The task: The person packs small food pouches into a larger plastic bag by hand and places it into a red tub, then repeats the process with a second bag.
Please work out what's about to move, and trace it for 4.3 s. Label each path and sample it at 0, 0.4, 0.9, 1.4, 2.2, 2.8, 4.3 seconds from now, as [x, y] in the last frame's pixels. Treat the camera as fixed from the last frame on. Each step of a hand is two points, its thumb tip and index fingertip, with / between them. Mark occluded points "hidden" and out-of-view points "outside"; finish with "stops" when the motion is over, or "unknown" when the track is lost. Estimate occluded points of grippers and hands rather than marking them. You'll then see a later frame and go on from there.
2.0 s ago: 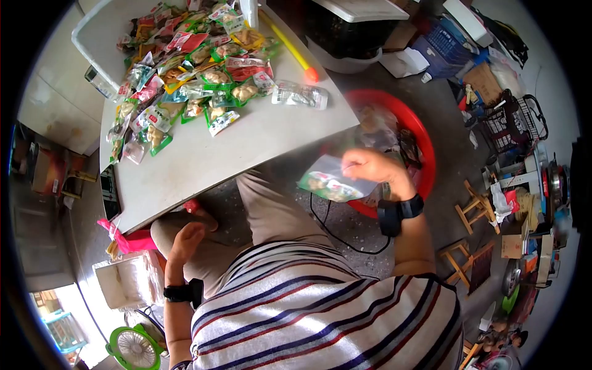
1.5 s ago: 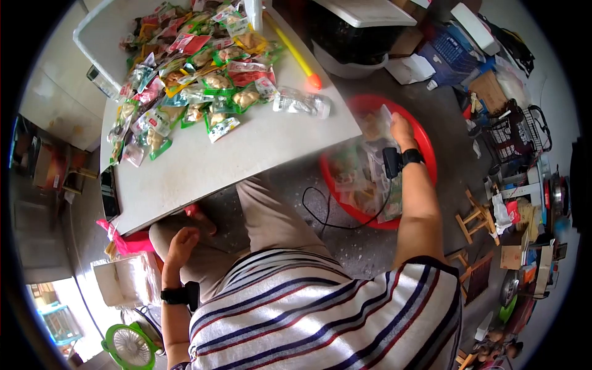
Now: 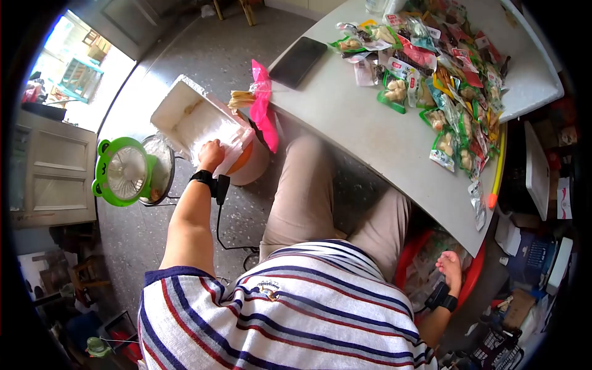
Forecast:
clear plastic zip bag: hidden [218, 138] [246, 102] [391, 137] [407, 148] [413, 153] [415, 154]
left hand: [222, 146]/[218, 144] [211, 141]/[210, 143] [237, 122]/[238, 122] [383, 168]/[377, 168] [393, 168]/[391, 165] [401, 169]/[394, 165] [395, 164]/[392, 161]
right hand: [443, 256]/[442, 253] [430, 237]/[429, 230] [401, 186]/[400, 183] [395, 159]/[389, 160] [409, 163]/[399, 167] [411, 162]/[402, 166] [412, 158]/[405, 160]

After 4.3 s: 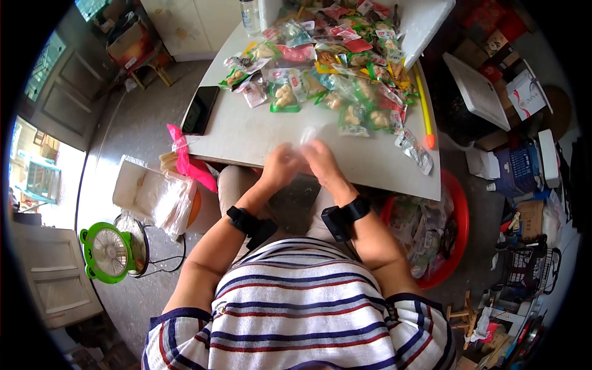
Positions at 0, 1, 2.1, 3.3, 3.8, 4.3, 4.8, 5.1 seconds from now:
clear plastic zip bag: [309, 141] [288, 145] [291, 147] [284, 140] [294, 139] stops
green and white food pouch: [352, 120] [352, 120] [352, 121] [364, 149] [335, 157] [315, 153] [312, 154] [307, 148]
left hand: [297, 157]/[295, 157] [275, 164]/[272, 162] [277, 152]/[277, 152] [299, 163]/[293, 163] [309, 155]/[306, 156] [304, 157]/[300, 154] stops
right hand: [304, 146]/[301, 150] [289, 136]/[281, 136] [358, 133]/[370, 132] [388, 150]/[392, 145] [359, 157]/[360, 152] [332, 147]/[332, 142] [327, 162]/[324, 153] [325, 149]/[324, 141]

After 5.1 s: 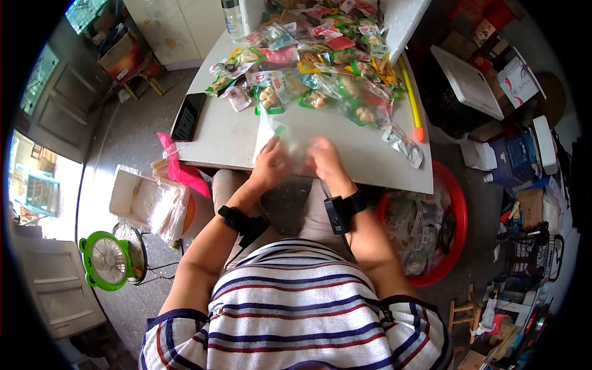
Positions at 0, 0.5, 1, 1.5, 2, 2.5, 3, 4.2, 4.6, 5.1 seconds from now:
clear plastic zip bag: [280, 141] [276, 138] [279, 136] [273, 136] [264, 130] [262, 134] [262, 134] [260, 140] [263, 141] [258, 143]
green and white food pouch: [292, 148] [284, 144] [286, 134] [275, 135] [266, 131] [269, 134] [270, 134] [267, 139] [264, 139] [253, 141]
green and white food pouch: [367, 115] [367, 115] [367, 115] [367, 115] [367, 115] [367, 115] [358, 125] [315, 154] [302, 150] [282, 147]
right hand: [309, 147]/[308, 140] [296, 154]/[293, 147] [296, 150]/[296, 146] [291, 146]/[289, 143] [283, 145]/[279, 147] [334, 124]/[343, 110] [349, 135]/[349, 126] [334, 158]/[331, 147] [320, 152]/[317, 144] [298, 146]/[293, 145]

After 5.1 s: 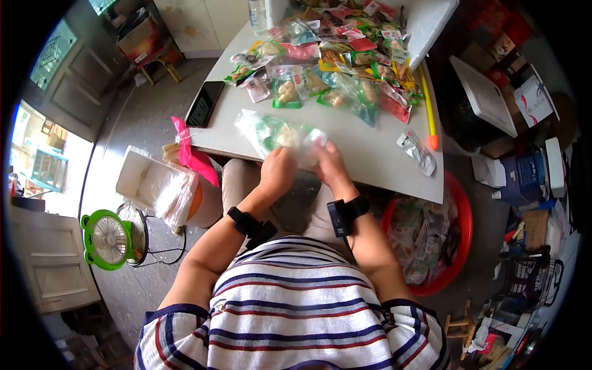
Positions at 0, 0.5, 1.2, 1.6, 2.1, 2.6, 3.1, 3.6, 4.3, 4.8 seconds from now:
clear plastic zip bag: [274, 135] [269, 136] [261, 139] [263, 141] [289, 141] [311, 172] [323, 162] [323, 173] [331, 189] [406, 227]
green and white food pouch: [269, 132] [264, 134] [250, 138] [251, 137] hidden hidden hidden hidden hidden hidden
green and white food pouch: [298, 141] [281, 147] [263, 143] [266, 143] hidden hidden hidden hidden hidden hidden
left hand: [293, 157]/[293, 155] [285, 166]/[284, 164] [281, 180]/[281, 171] [270, 177]/[273, 166] [255, 124]/[265, 116] [299, 154]/[307, 144] [294, 171]/[294, 165] [285, 166]/[285, 159] [290, 189]/[299, 181] [280, 204]/[282, 201]
right hand: [314, 142]/[309, 141] [302, 154]/[298, 158] [315, 143]/[315, 137] [308, 147]/[302, 138] [334, 120]/[337, 116] [339, 161]/[337, 153] [346, 145]/[345, 140] [363, 168]/[365, 167] [371, 199]/[371, 191] [412, 233]/[412, 228]

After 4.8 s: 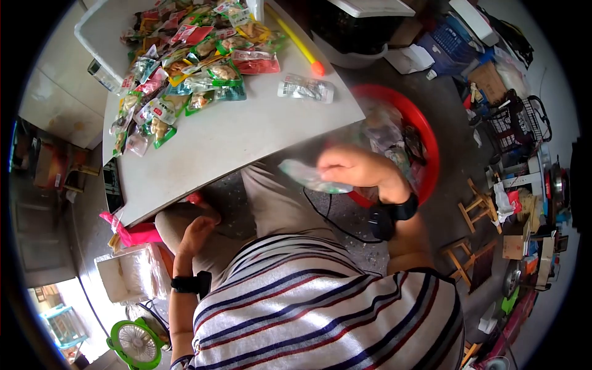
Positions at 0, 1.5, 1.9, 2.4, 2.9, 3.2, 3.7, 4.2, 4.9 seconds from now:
clear plastic zip bag: hidden hidden hidden [142, 271] [116, 277] [110, 246] [180, 161] [174, 159] [174, 159]
green and white food pouch: [223, 73] [223, 73] [223, 73] [223, 73] [223, 73] [223, 73] [223, 73] [228, 72] [223, 96]
light blue and clear food pouch: [216, 87] [216, 87] [216, 87] [216, 87] [216, 87] [216, 87] [216, 87] [216, 87] [194, 84]
left hand: [212, 225]/[213, 221] [144, 260]/[141, 260] [147, 278]/[145, 276] [139, 280]/[141, 281] [117, 288]/[115, 288] [114, 250]/[108, 247] [178, 170]/[174, 165] [188, 169]/[183, 166] [189, 171]/[184, 165]
right hand: [325, 177]/[324, 172] [262, 193]/[261, 191] [259, 191]/[258, 188] [259, 192]/[258, 188] [241, 198]/[240, 193] [207, 198]/[202, 190] [184, 158]/[185, 160] [215, 93]/[214, 75] [228, 112]/[220, 96]

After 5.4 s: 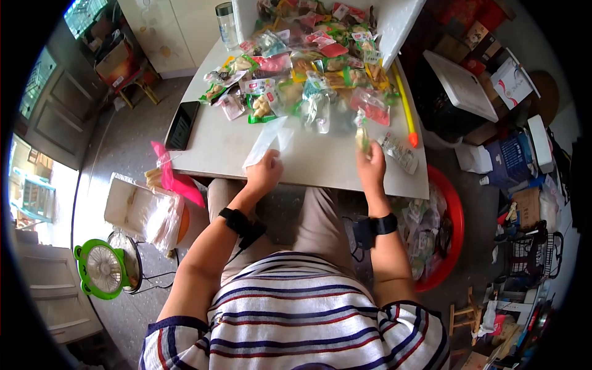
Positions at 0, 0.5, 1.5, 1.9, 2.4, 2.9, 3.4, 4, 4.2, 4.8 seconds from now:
clear plastic zip bag: [270, 145] [269, 146] [270, 147] [269, 146] [271, 147] [266, 151] [256, 151] [240, 154] [239, 154] [234, 151]
green and white food pouch: [362, 132] [326, 150] [308, 156] [311, 153] [301, 151] [282, 152] [268, 150] [251, 149] [248, 151] [241, 148]
left hand: [277, 163]/[276, 157] [278, 164]/[276, 157] [278, 162]/[275, 159] [289, 167]/[279, 161] [278, 162]/[276, 160] [280, 172]/[281, 169] [270, 174]/[271, 167] [230, 158]/[221, 142] [237, 160]/[228, 142] [248, 164]/[239, 143]
right hand: [357, 149]/[367, 138] [341, 139]/[352, 129] [320, 152]/[317, 146] [323, 150]/[324, 144] [312, 149]/[313, 144] [287, 152]/[280, 149] [279, 153]/[273, 152] [274, 151]/[270, 151] [270, 152]/[265, 153] [264, 142]/[260, 146]

